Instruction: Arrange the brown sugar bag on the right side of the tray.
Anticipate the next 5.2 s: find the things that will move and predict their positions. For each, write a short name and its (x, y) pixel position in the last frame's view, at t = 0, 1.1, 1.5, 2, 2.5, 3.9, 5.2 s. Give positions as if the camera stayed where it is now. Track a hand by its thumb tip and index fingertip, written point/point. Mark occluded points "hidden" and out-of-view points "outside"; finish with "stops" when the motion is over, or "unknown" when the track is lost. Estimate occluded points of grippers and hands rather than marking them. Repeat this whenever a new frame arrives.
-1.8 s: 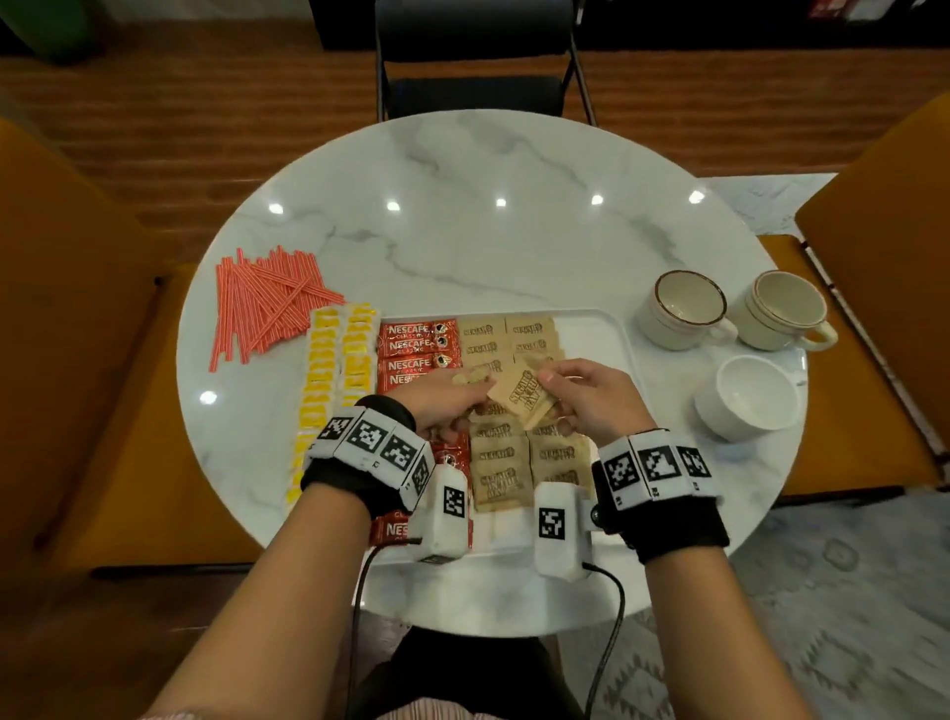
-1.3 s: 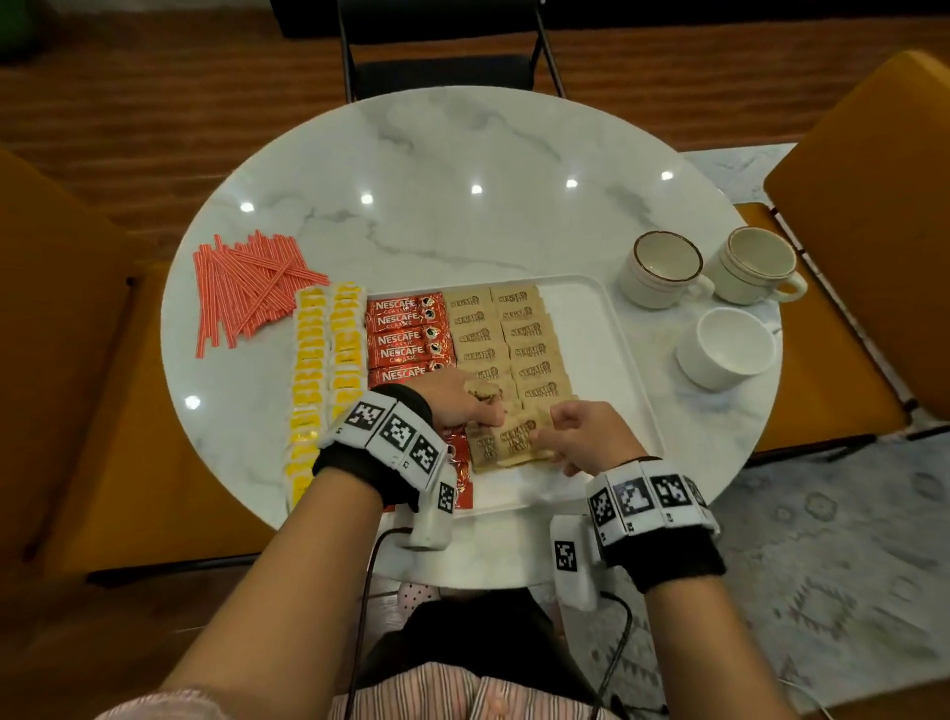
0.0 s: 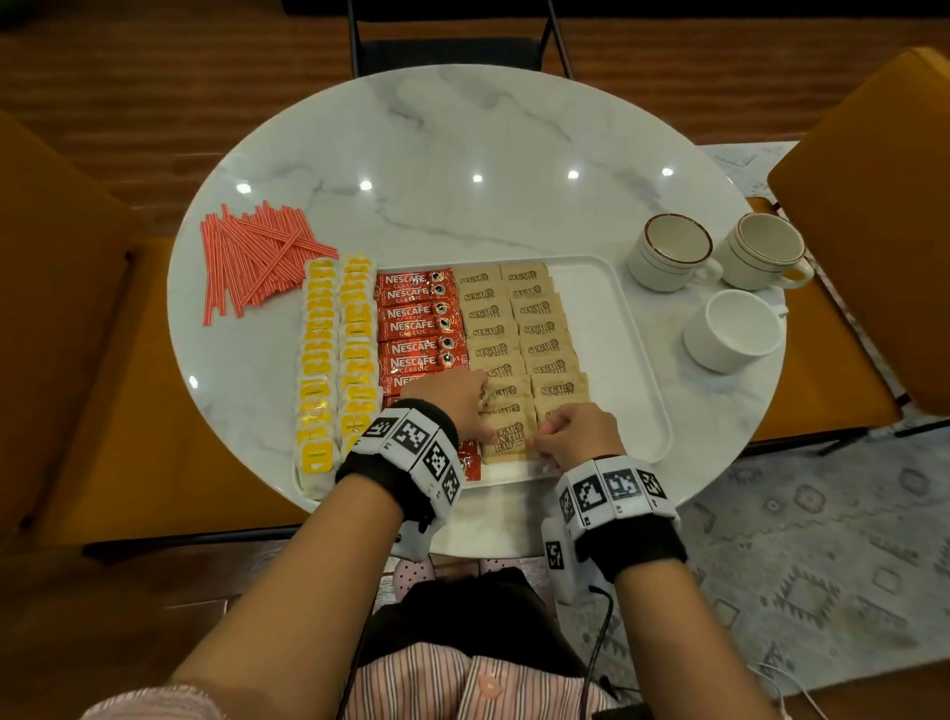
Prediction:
brown sugar packet: hidden (543, 381) (547, 409) (579, 368) (597, 352) (572, 433) (572, 436)
brown sugar packet: hidden hidden hidden (530, 379) (551, 352) hidden (568, 383)
left hand: (502, 440)/(481, 399) (561, 438)/(575, 426) (586, 377)/(610, 390) (544, 340)/(561, 362) (580, 365)/(567, 383) (569, 446)/(539, 388) (548, 380)/(555, 362)
right hand: (532, 439)/(540, 439) (536, 392)/(545, 356) (553, 394)/(568, 379) (564, 373)/(562, 368) (582, 364)/(590, 349) (584, 431)/(602, 432) (573, 393)/(575, 379)

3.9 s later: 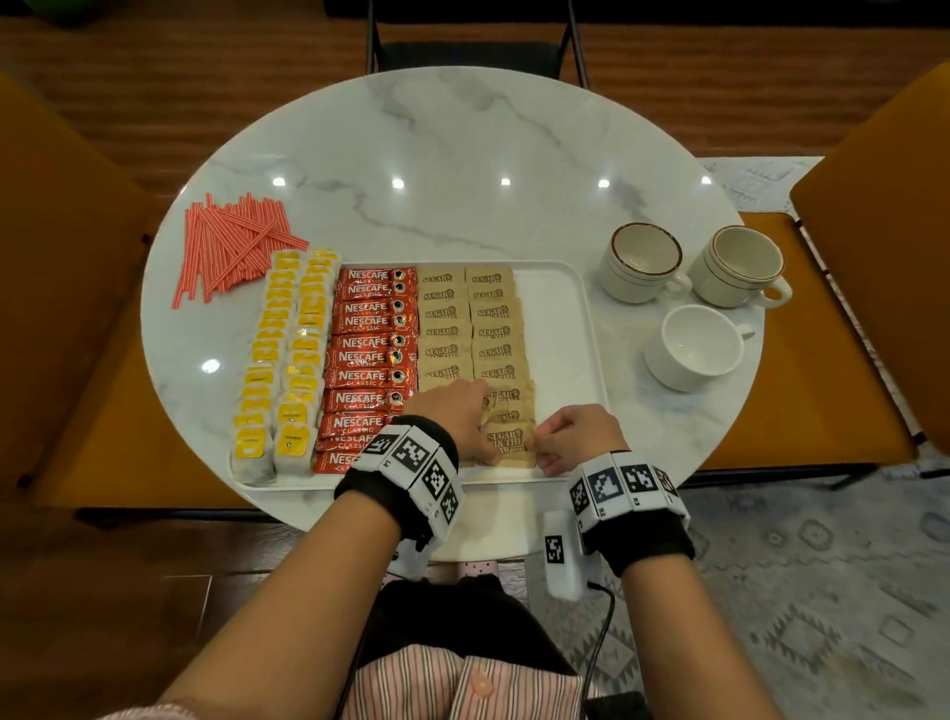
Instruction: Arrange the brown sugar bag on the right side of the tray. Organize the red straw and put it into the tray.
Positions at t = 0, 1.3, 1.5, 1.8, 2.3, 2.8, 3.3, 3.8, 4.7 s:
brown sugar packet: hidden (491, 389) (481, 395) (464, 425) (441, 455) (441, 457) (441, 455) (441, 455) hidden
left hand: (505, 454)/(487, 393) (479, 384)/(490, 367) (472, 392)/(475, 354) (459, 405)/(460, 392) (431, 428)/(435, 423) (429, 436)/(429, 427) (416, 379)/(414, 369) (249, 242)/(241, 243) (249, 229)/(219, 259)
right hand: (525, 440)/(540, 442) (509, 400)/(506, 386) (506, 390)/(501, 374) (481, 413)/(479, 394) (466, 441)/(471, 433) (462, 442)/(476, 437) (478, 378)/(493, 372) (371, 226)/(381, 217) (246, 212)/(275, 203)

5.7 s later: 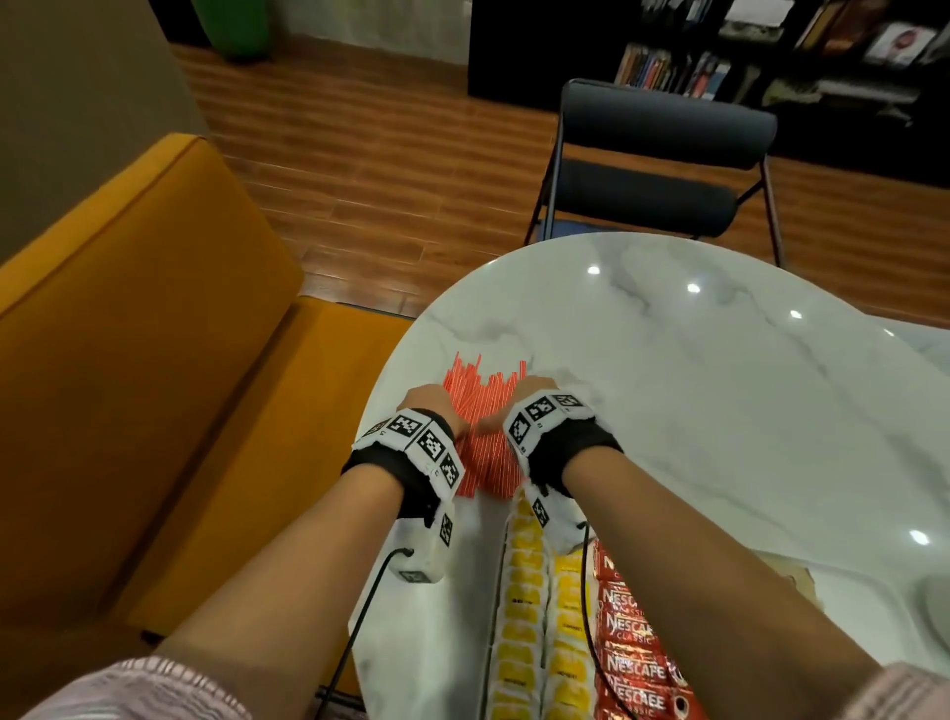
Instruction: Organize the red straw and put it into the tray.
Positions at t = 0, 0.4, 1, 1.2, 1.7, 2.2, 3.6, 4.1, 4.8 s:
bunch of red straws: (485, 425) (478, 404) (459, 377) (454, 377) (492, 399) (511, 412) (483, 371) (468, 366) (480, 372)
left hand: (468, 422)/(443, 423) (465, 419)/(450, 425) (464, 402)/(443, 417) (467, 406)/(448, 401) (492, 433)/(465, 420) (500, 443)/(477, 426) (523, 376)/(512, 367) (503, 380)/(495, 369) (513, 389)/(502, 378)
right hand: (489, 414)/(513, 397) (504, 422)/(508, 395) (535, 403)/(537, 388) (542, 421)/(538, 382) (570, 393)/(576, 414) (599, 427)/(612, 434) (491, 291)/(492, 300) (493, 340)/(476, 353) (555, 422)/(551, 415)

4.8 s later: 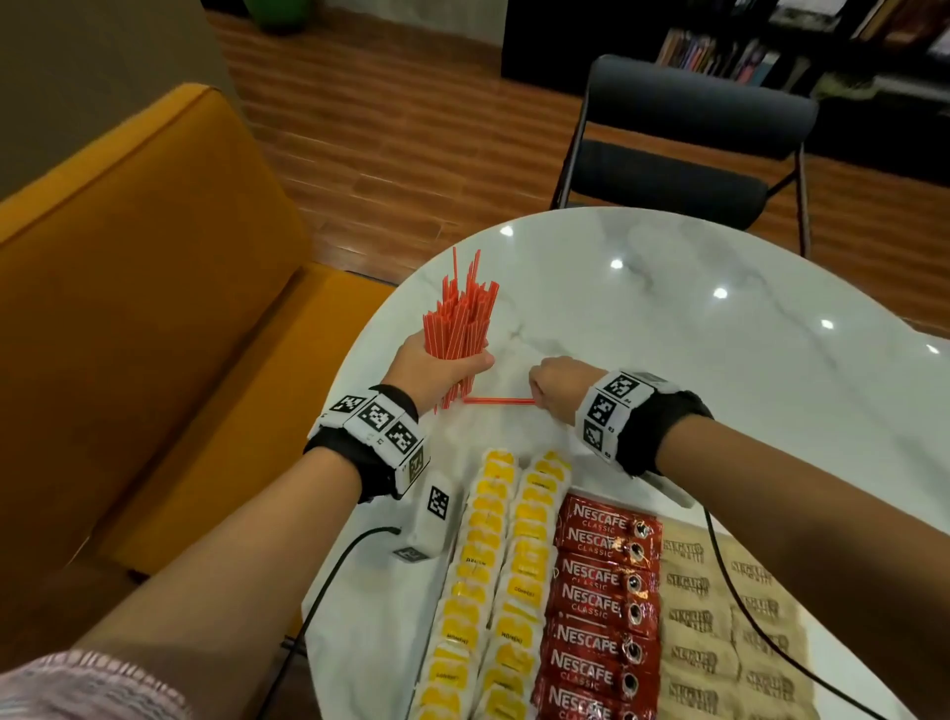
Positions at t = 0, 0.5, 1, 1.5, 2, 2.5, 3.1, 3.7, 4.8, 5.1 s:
bunch of red straws: (457, 330) (458, 341) (457, 341) (536, 334) (531, 351) (522, 350) (530, 350) (576, 332) (584, 362) (587, 363)
left hand: (490, 349)/(481, 338) (496, 358)/(478, 342) (479, 358)/(479, 348) (545, 358)/(556, 347) (553, 373)/(553, 348) (552, 376)/(543, 358) (543, 384)/(544, 377) (583, 389)/(582, 361) (619, 382)/(630, 363) (623, 385)/(622, 363)
right hand: (537, 392)/(535, 386) (514, 355)/(516, 349) (439, 357)/(453, 331) (528, 350)/(530, 338) (520, 338)/(535, 286) (529, 304)/(522, 319) (510, 358)/(515, 328) (542, 332)/(546, 327) (548, 393)/(547, 380) (562, 395)/(558, 383)

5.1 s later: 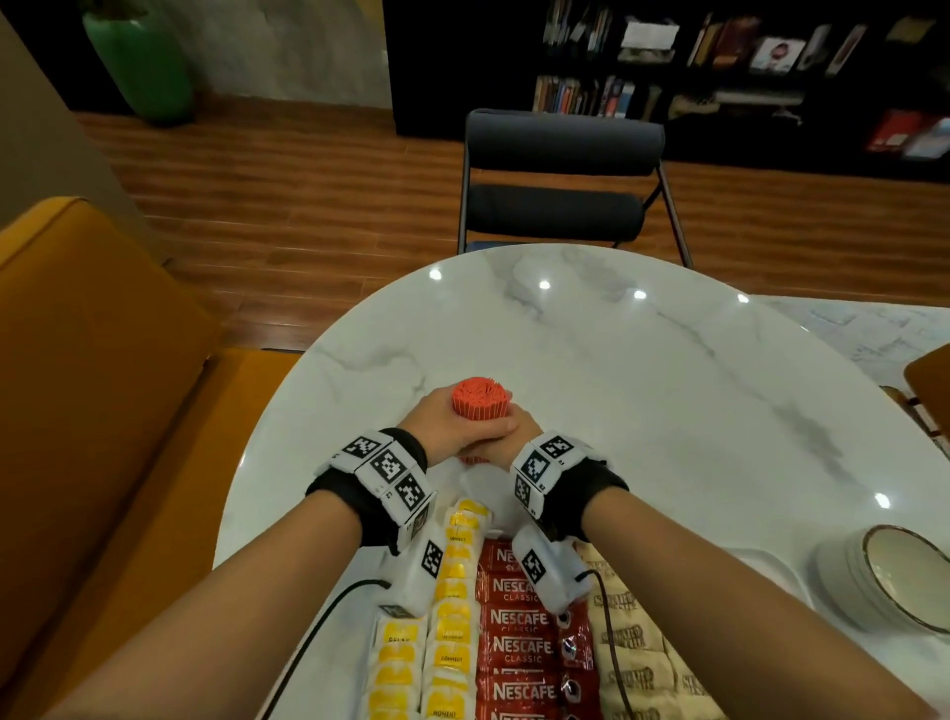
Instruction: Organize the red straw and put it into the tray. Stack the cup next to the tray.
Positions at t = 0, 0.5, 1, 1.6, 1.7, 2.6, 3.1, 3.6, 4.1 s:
bunch of red straws: (481, 405) (479, 400) (656, 380) (723, 606) (707, 614) (674, 587) (665, 621) (677, 625) (675, 611)
left hand: (515, 421)/(514, 398) (520, 422)/(515, 399) (827, 506)/(771, 464) (890, 682)/(785, 557) (875, 681)/(766, 565) (806, 677)/(800, 588) (817, 707)/(822, 642) outside/(827, 644) outside/(812, 641)
right hand: (463, 442)/(461, 430) (466, 442)/(471, 429) (659, 491)/(668, 471) outside outside outside/(812, 708) outside outside/(833, 716) outside

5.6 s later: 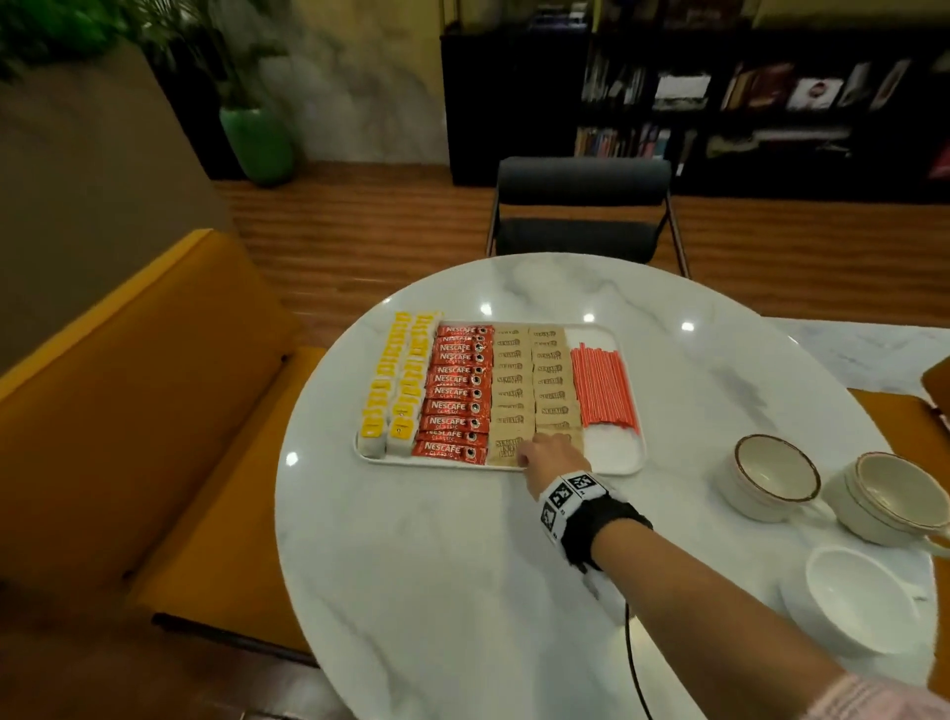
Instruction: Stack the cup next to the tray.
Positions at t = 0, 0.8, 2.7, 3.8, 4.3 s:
cream cup with dark brown rim: (769, 478) (769, 478) (769, 478) (686, 329) (683, 313)
cream cup with tan stripes: (891, 500) (891, 500) (891, 500) (737, 414) (686, 370)

